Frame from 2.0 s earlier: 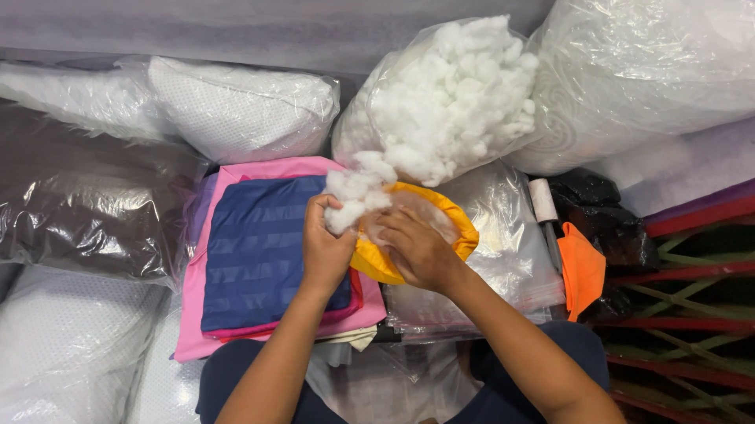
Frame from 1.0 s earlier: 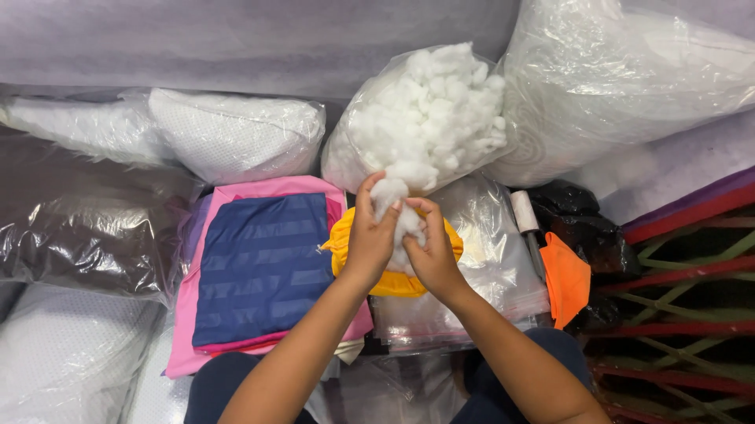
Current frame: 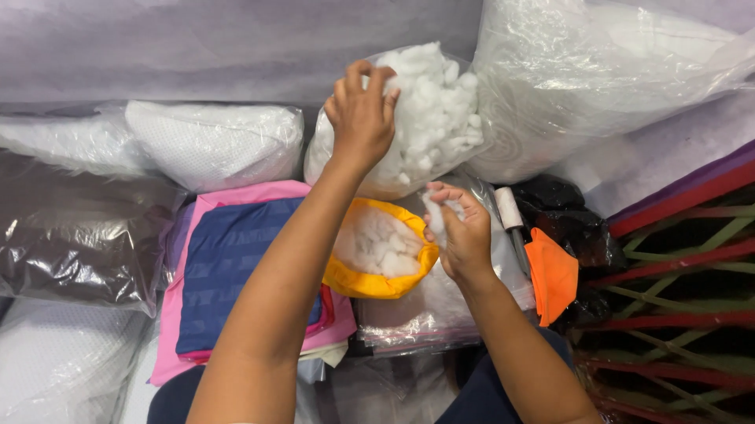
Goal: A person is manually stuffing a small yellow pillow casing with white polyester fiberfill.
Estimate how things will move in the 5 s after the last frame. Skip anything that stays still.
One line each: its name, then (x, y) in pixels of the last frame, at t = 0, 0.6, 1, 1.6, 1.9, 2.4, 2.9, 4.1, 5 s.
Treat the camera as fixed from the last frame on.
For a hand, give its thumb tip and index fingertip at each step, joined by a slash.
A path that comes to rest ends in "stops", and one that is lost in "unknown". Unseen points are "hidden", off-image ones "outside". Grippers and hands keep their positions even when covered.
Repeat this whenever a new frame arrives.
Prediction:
yellow pillow casing: (379, 250) (367, 247) (355, 247) (356, 252) (357, 255) (358, 253) (361, 245) (375, 249) (370, 244)
small tuft of white fiberfill: (439, 217) (443, 224) (390, 235) hidden hidden hidden hidden hidden hidden
left hand: (394, 93)/(392, 76) (330, 257)/(292, 256) (342, 288)/(340, 284) (323, 284)/(321, 277) (322, 281)/(321, 277) (378, 288)/(368, 249) (427, 298)/(403, 244) (323, 255)/(316, 232) (339, 242)/(327, 225)
right hand: (435, 209)/(436, 202) (440, 230)/(421, 181) (378, 241)/(385, 234) (361, 272)/(349, 258) (365, 290)/(348, 292) (409, 229)/(407, 227) (395, 240)/(389, 218) (379, 245)/(369, 229) (344, 274)/(333, 259)

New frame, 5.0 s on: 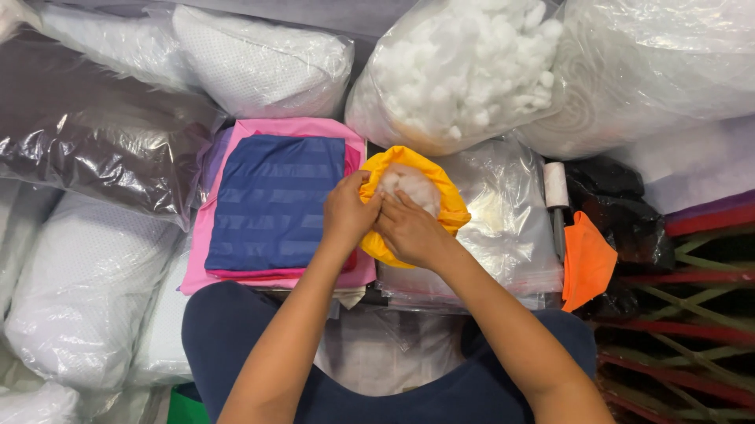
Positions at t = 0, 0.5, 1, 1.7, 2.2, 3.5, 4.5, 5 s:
yellow pillow casing: (410, 205) (419, 213) (408, 208) (411, 199) (418, 204) (417, 220) stops
handful of white fiberfill: hidden hidden hidden hidden hidden (535, 36) (514, 120) (472, 214)
small tuft of white fiberfill: hidden hidden hidden hidden hidden hidden (456, 86) (420, 76)
left hand: (379, 198)/(369, 178) (403, 213)/(390, 181) (411, 253)/(429, 222) (424, 259)/(420, 236) (361, 203)/(358, 186) (378, 209)/(362, 179) (438, 80)/(464, 72) (421, 89)/(435, 58)
right hand: (380, 231)/(370, 214) (465, 209)/(473, 197) (454, 201)/(457, 184) (446, 198)/(460, 174) (479, 193)/(492, 173) (524, 46)/(562, 12) (526, 94)/(521, 95) (473, 186)/(488, 206)

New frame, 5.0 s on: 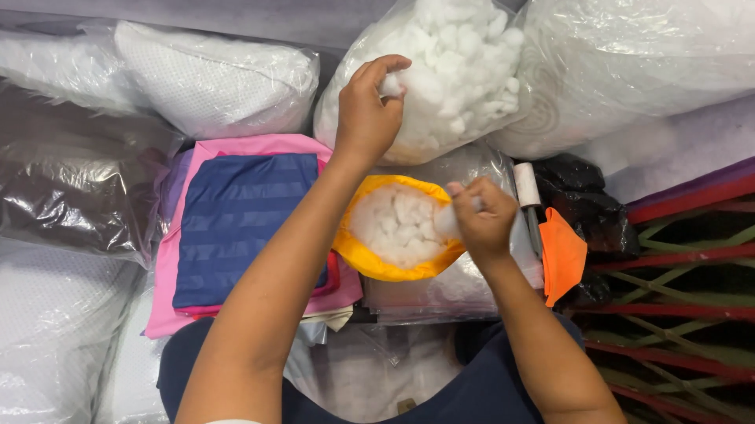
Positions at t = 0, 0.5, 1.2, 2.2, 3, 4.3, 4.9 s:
yellow pillow casing: (399, 227) (396, 224) (386, 213) (386, 220) (386, 221) (385, 225) (389, 227)
handful of white fiberfill: (453, 217) (414, 215) hidden hidden hidden hidden hidden
handful of white fiberfill: hidden hidden hidden (479, 59) (419, 217) hidden hidden
left hand: (393, 97)/(405, 66) (399, 173)/(390, 116) (371, 236)/(391, 218) (395, 264)/(396, 228) (358, 217)/(336, 186) (336, 207)/(334, 194) (410, 291)/(407, 231)
right hand: (452, 189)/(467, 207) (416, 220)/(412, 209) (412, 246)/(404, 224) (465, 53)/(472, 41) (416, 213)/(426, 203) (373, 246)/(369, 219) (444, 203)/(445, 199)

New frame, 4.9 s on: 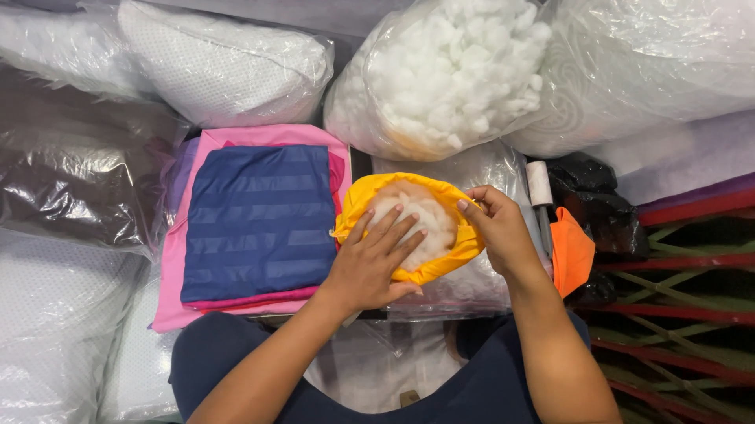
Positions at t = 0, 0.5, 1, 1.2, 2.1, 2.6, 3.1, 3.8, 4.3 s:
yellow pillow casing: (408, 227) (406, 217) (412, 211) (421, 222) (418, 260) (410, 234) (400, 233) (403, 230) (408, 232)
left hand: (428, 292)/(426, 231) (406, 260)/(410, 236) (373, 212)/(353, 170) (369, 223)/(359, 192) (391, 212)/(395, 212) (363, 201)/(367, 204) (353, 201)/(360, 199) (363, 199)/(362, 192) (368, 201)/(369, 193)
right hand: (461, 201)/(462, 197) (450, 209)/(457, 190) (457, 208)/(466, 184) (477, 199)/(492, 180) (436, 200)/(445, 180) (399, 250)/(401, 224) (391, 254)/(381, 232) (473, 159)/(482, 142) (526, 52)/(537, 37)

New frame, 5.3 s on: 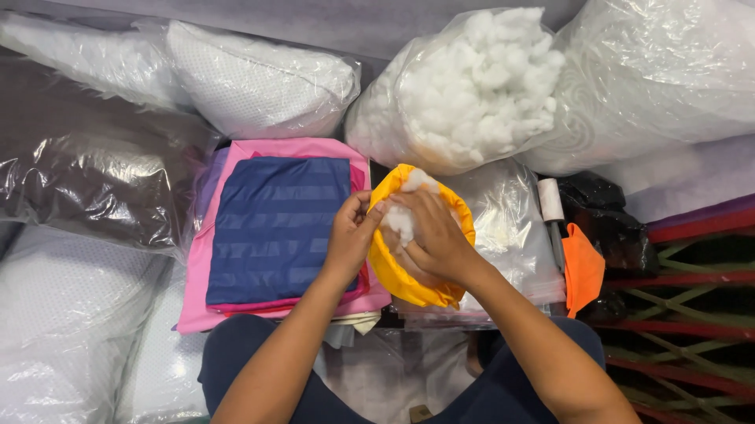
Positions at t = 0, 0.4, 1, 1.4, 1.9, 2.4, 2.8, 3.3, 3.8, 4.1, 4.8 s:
handful of white fiberfill: (407, 210) (421, 205) (442, 204) (402, 204) hidden hidden hidden hidden hidden hidden hidden
left hand: (384, 204)/(384, 197) (392, 216)/(386, 201) (374, 222)/(378, 207) (383, 219)/(379, 200) (385, 214)/(380, 206) (374, 221)/(379, 203) (372, 214)/(374, 202) (373, 211)/(375, 200) (366, 203)/(371, 195) (384, 215)/(374, 198) (378, 227)/(379, 194)
right hand: (402, 230)/(392, 198) (435, 210)/(431, 194) (454, 202)/(450, 187) (408, 225)/(402, 202) (394, 230)/(380, 214) (389, 233)/(384, 219) (379, 250)/(372, 237) (389, 236)/(389, 221) (417, 222)/(406, 209) (450, 209)/(454, 198) (449, 225)/(454, 200)

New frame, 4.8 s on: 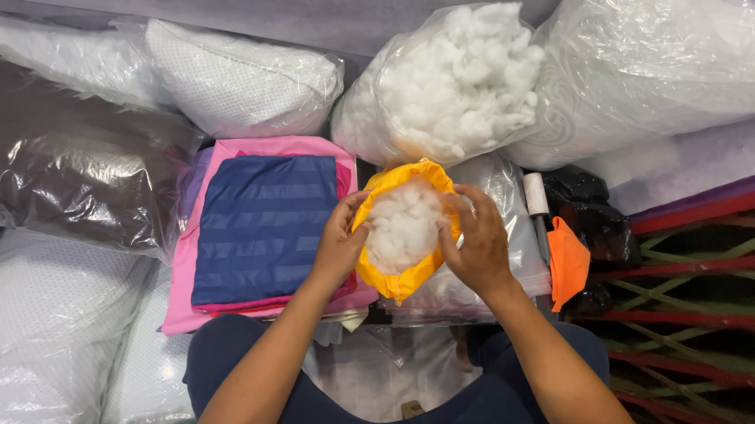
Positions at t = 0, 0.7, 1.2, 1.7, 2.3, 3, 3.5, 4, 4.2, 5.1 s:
yellow pillow casing: (406, 232) (410, 233) (420, 233) (417, 228) (418, 229) (421, 228) (424, 228) (420, 226) (417, 226) (404, 217)
small tuft of white fiberfill: hidden hidden hidden hidden (511, 120) (417, 201) hidden hidden hidden hidden
left hand: (368, 226)/(368, 193) (378, 256)/(365, 217) (365, 225)/(368, 201) (363, 234)/(372, 189) (372, 232)/(370, 192) (369, 213)/(370, 208) (368, 212)/(371, 207) (373, 218)/(370, 207) (376, 225)/(371, 204) (355, 220)/(347, 191)
right hand: (437, 222)/(442, 197) (433, 265)/(422, 238) unknown

